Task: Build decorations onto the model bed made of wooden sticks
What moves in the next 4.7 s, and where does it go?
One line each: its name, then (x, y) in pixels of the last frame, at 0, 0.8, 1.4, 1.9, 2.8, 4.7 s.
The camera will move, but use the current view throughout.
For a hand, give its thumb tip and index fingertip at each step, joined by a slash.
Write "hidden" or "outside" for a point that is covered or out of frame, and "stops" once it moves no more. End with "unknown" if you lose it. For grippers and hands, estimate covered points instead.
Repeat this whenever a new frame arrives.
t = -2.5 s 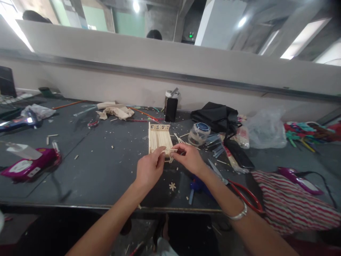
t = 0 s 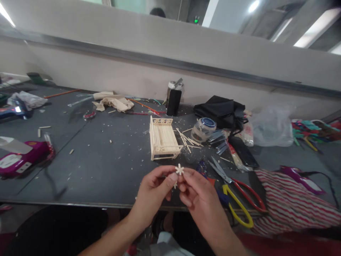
small wooden flower ornament: (180, 170) (179, 183) (171, 178) (172, 175) (144, 177) (171, 173)
left hand: (178, 175)/(179, 170) (181, 183)/(181, 187) (172, 178)/(172, 178) (173, 175)/(173, 175) (147, 175)/(149, 180) (171, 173)/(173, 173)
right hand: (184, 172)/(181, 175) (181, 177)/(179, 181) (196, 178)/(195, 178) (208, 185)/(205, 183) (188, 174)/(185, 176) (221, 187)/(206, 207)

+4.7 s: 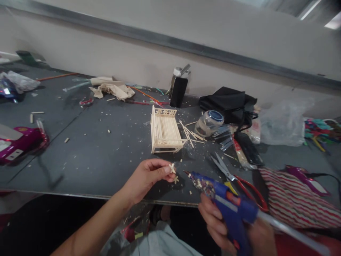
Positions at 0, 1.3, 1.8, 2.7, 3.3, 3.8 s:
blue hot glue gun: (228, 203) (219, 192) stops
right hand: (228, 188)/(210, 208) (210, 203)/(194, 185) (209, 204)/(194, 188) stops

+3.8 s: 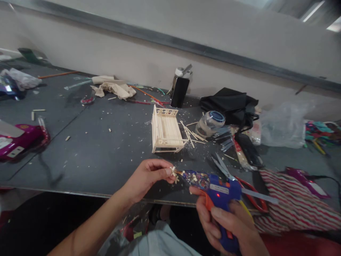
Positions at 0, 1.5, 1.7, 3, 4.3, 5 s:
blue hot glue gun: (220, 193) (205, 164) stops
tiny wooden stick piece: (182, 161) (182, 162) (189, 169) (179, 174) (178, 172) hidden
left hand: (175, 171)/(175, 172) (170, 165)/(172, 167) (172, 167)/(173, 169) (176, 172)/(176, 173) (177, 175)/(178, 176) (176, 172)/(177, 173)
right hand: (209, 206)/(195, 189) (185, 163)/(184, 167) (188, 169)/(191, 171) (177, 175)/(180, 174) (176, 175)/(179, 177) (178, 172)/(178, 172)

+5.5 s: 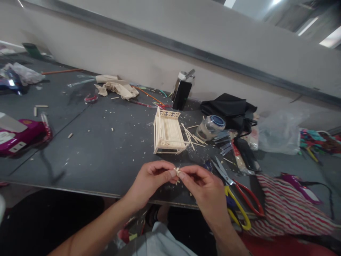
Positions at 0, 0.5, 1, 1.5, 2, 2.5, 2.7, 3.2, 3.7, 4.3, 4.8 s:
small wooden flower ornament: (177, 171) (179, 168) (194, 165) (181, 170) (174, 169) (178, 151) (179, 150) (167, 148) (176, 156) stops
blue hot glue gun: (208, 166) (208, 166) (208, 166) (208, 166) (208, 166) (208, 166) (214, 183) (236, 186) (216, 173) (207, 173) (215, 175)
left hand: (178, 172)/(178, 173) (178, 171)/(177, 168) (147, 156)/(155, 156) (174, 172)/(176, 166) (173, 169)/(173, 169) (176, 150)/(178, 150) (178, 152)/(180, 150) (162, 153)/(164, 149) (173, 158)/(177, 158) stops
right hand: (181, 175)/(180, 174) (180, 172)/(178, 170) (196, 167)/(194, 167) (186, 172)/(184, 175) (178, 169)/(176, 172) (200, 161)/(196, 158) (212, 181)/(209, 165) (225, 189)/(225, 169) (207, 180)/(209, 165) (202, 180)/(204, 164) (206, 178)/(209, 165)

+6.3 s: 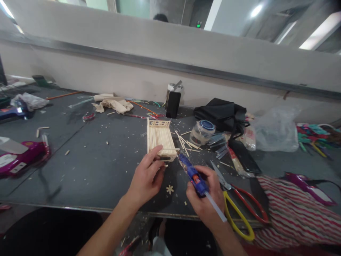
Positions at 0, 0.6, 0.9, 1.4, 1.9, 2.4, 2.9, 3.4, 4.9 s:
blue hot glue gun: (195, 178) (194, 177) (195, 178) (197, 177) (196, 178) (193, 177) (194, 176) (193, 176) (184, 180)
right hand: (192, 182)/(195, 169) (191, 181)/(193, 168) (192, 181)/(193, 168) (194, 180)/(195, 167) (193, 181)/(195, 168) (190, 181)/(191, 168) (191, 179)/(193, 168) (190, 180)/(191, 166) (184, 188)/(185, 172)

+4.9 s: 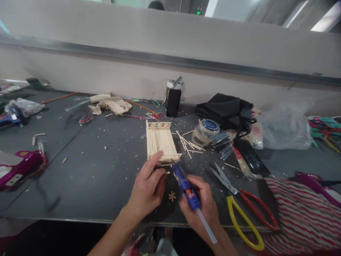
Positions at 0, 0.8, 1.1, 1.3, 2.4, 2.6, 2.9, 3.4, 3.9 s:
small wooden flower ornament: (167, 172) (168, 172) (167, 172) (168, 172) (176, 163) (175, 162) (175, 159) (175, 159) (178, 157)
blue hot glue gun: (187, 189) (189, 189) (187, 189) (190, 191) (194, 199) stops
left hand: (162, 177)/(168, 175) (163, 177)/(168, 175) (163, 177)/(168, 174) (163, 177)/(169, 174) (165, 163)/(164, 152) (168, 162)/(177, 146) (171, 157)/(180, 145) (169, 155)/(179, 147) (172, 155)/(180, 149)
right hand: (187, 196)/(188, 179) (188, 195)/(189, 180) (187, 194)/(188, 180) (189, 195)/(191, 180) (182, 166)/(180, 164) (180, 164)/(177, 162) (180, 161)/(177, 160) (179, 161)/(180, 160) (178, 159)/(178, 152)

